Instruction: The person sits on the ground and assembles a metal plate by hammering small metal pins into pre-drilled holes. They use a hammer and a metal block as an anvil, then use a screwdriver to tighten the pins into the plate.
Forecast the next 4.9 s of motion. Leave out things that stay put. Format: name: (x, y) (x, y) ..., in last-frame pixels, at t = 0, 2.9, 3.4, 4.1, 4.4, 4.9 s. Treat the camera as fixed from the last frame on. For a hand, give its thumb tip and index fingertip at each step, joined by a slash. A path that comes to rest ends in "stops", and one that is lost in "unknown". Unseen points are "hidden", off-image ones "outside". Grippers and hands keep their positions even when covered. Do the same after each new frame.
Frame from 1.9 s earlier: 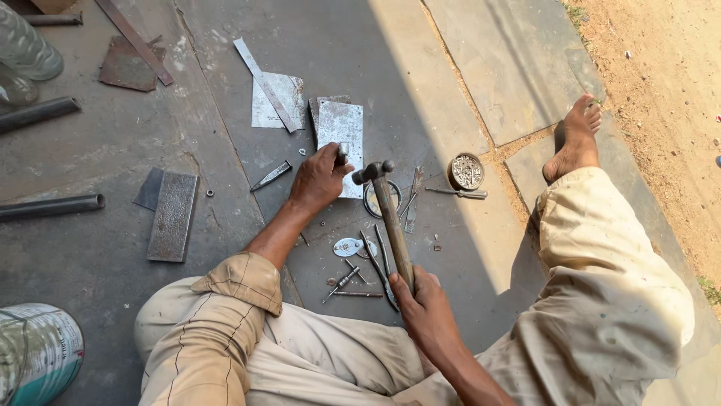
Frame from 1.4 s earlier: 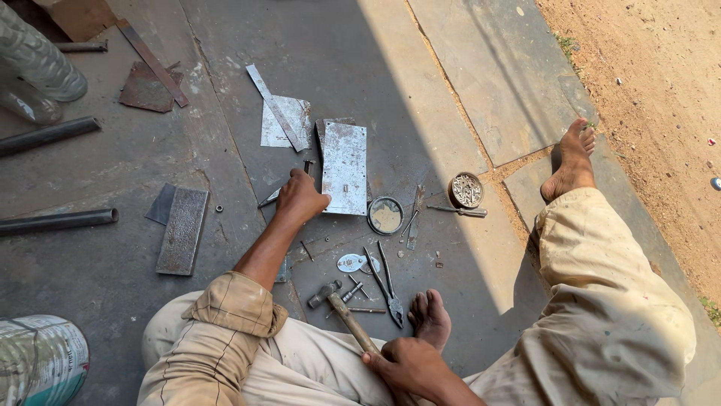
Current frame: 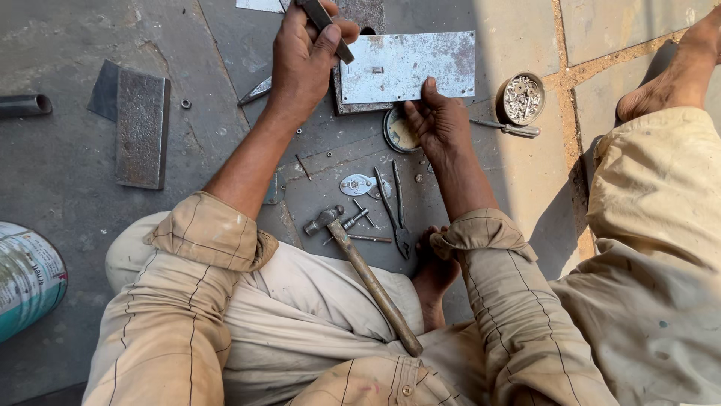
ball-peen hammer with wooden handle: (370, 280) (356, 252) (381, 226) (538, 123) (501, 116) (531, 129)
rectangular metal plate with holes: (408, 68) (405, 94) stops
flat steel chisel: (324, 25) (366, 66) hidden hidden hidden hidden
left hand: (338, 27)/(335, 13) (352, 48)/(356, 59) unknown
right hand: (430, 78)/(424, 87) (355, 259)/(377, 239) (386, 263)/(394, 260) (476, 148)/(504, 120) (468, 138)/(502, 106) (502, 156)/(550, 126)

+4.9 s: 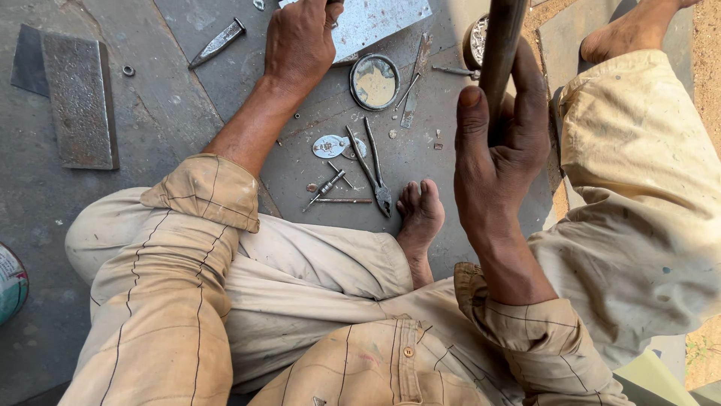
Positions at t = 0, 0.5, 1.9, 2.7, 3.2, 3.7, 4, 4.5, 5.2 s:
ball-peen hammer with wooden handle: (499, 56) (397, 36) (350, 189) (380, 160) (387, 155) (396, 32) (361, 62) (525, 66) (524, 131)
rectangular metal plate with holes: (372, 20) (372, 20) (372, 20) (372, 20) outside outside (273, 18) (398, 62) (434, 114)
flat steel chisel: hidden outside outside outside outside (172, 24) stops
left hand: (332, 5)/(333, 4) (335, 4)/outside outside outside outside outside (267, 4)/(277, 16) (334, 36)/(349, 31) (385, 100)/(390, 65)
right hand: (471, 91)/(517, 54) (410, 83)/(430, 22) (360, 212)/(361, 191) (376, 192)/(386, 161) (379, 185)/(391, 154) (385, 100)/(412, 54) (380, 108)/(388, 62) (470, 108)/(489, 112) (475, 151)/(491, 157)

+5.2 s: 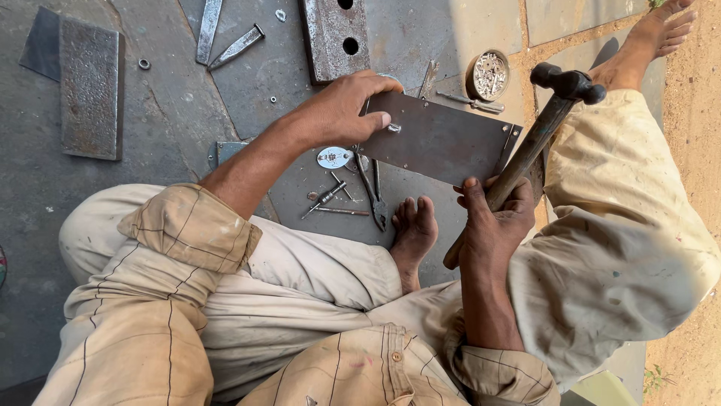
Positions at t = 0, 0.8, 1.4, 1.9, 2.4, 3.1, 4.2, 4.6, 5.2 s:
ball-peen hammer with wooden handle: (518, 164) (504, 160) (505, 159) (494, 146) (380, 70) (366, 84) (361, 170) (340, 240) (340, 240)
rectangular metal plate with holes: (439, 140) (426, 141) (424, 143) (382, 57) (358, 25) (360, 18) outside outside (462, 5)
left hand: (391, 121)/(397, 89) (391, 137)/(382, 102) (368, 137)/(380, 97) (325, 55)/(325, 46) (310, 29)/(309, 22) (308, 26)/(308, 18) outside (337, 13)/(353, 24) outside/(265, 15)
right hand: (472, 177)/(486, 184) (460, 174)/(475, 181) (462, 173)/(477, 180) (457, 160)/(463, 159) (375, 115)/(391, 119) (372, 109)/(387, 120) (363, 180)/(368, 203) (367, 142)/(381, 117) (516, 12)/(513, 15)

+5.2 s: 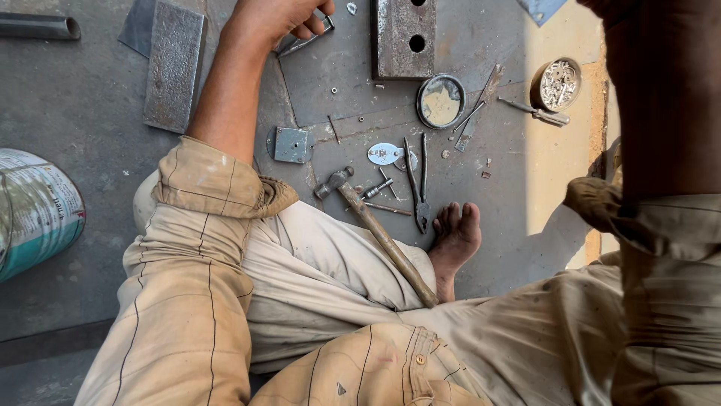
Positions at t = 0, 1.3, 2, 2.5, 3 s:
rectangular metal plate with holes: (541, 9) (572, 100) (547, 102) (581, 91) (574, 93)
left hand: outside/(334, 9) (448, 93)/(457, 106) (471, 136)/(468, 124) unknown
right hand: (605, 19)/(601, 22) (573, 133)/(571, 118) (584, 103)/(544, 102) (660, 147)/(631, 132) (582, 185)/(564, 175)

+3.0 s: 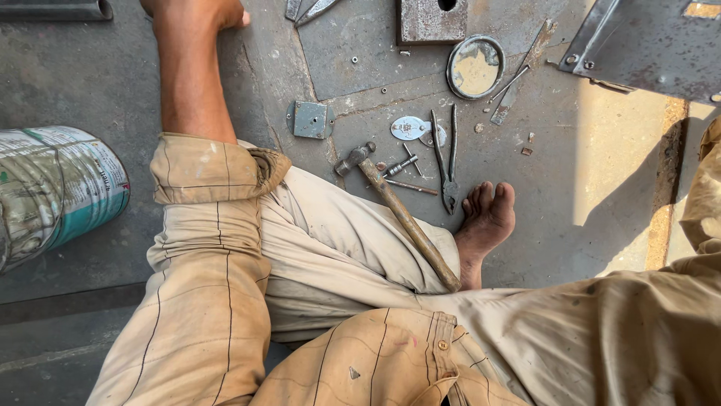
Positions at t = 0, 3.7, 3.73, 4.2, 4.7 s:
rectangular metal plate with holes: (651, 45) hidden hidden outside outside
thin steel pin punch: (509, 83) hidden hidden hidden outside
left hand: outside/(219, 2) (500, 84)/(504, 85) (505, 75)/(510, 81) (526, 68)/(516, 57) outside
right hand: (652, 159)/(628, 148) outside outside outside outside

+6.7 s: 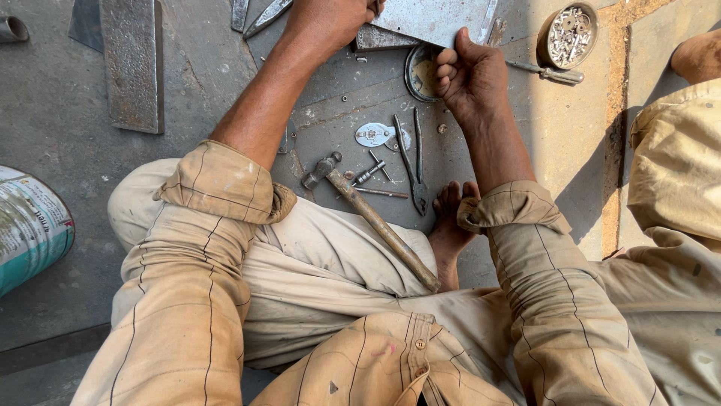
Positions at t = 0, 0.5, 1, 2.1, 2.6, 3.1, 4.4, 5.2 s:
ball-peen hammer with wooden handle: (374, 221) (374, 221) (386, 202) (427, 71) (449, 68) (403, 157) (379, 220) (379, 220)
rectangular metal plate with holes: (434, 17) (419, 13) (419, 13) (419, 13) (419, 13) (419, 13) (537, 49) (407, 32)
left hand: (376, 0)/(375, 7) outside outside outside/(387, 0) outside outside outside/(432, 5) (371, 14)/outside
right hand: (465, 29)/(456, 41) (419, 107)/(426, 124) (381, 217)/(394, 219) (434, 124)/(451, 114) (428, 118)/(445, 122) (397, 170)/(396, 191) (503, 104)/(491, 99) (493, 98)/(517, 60)

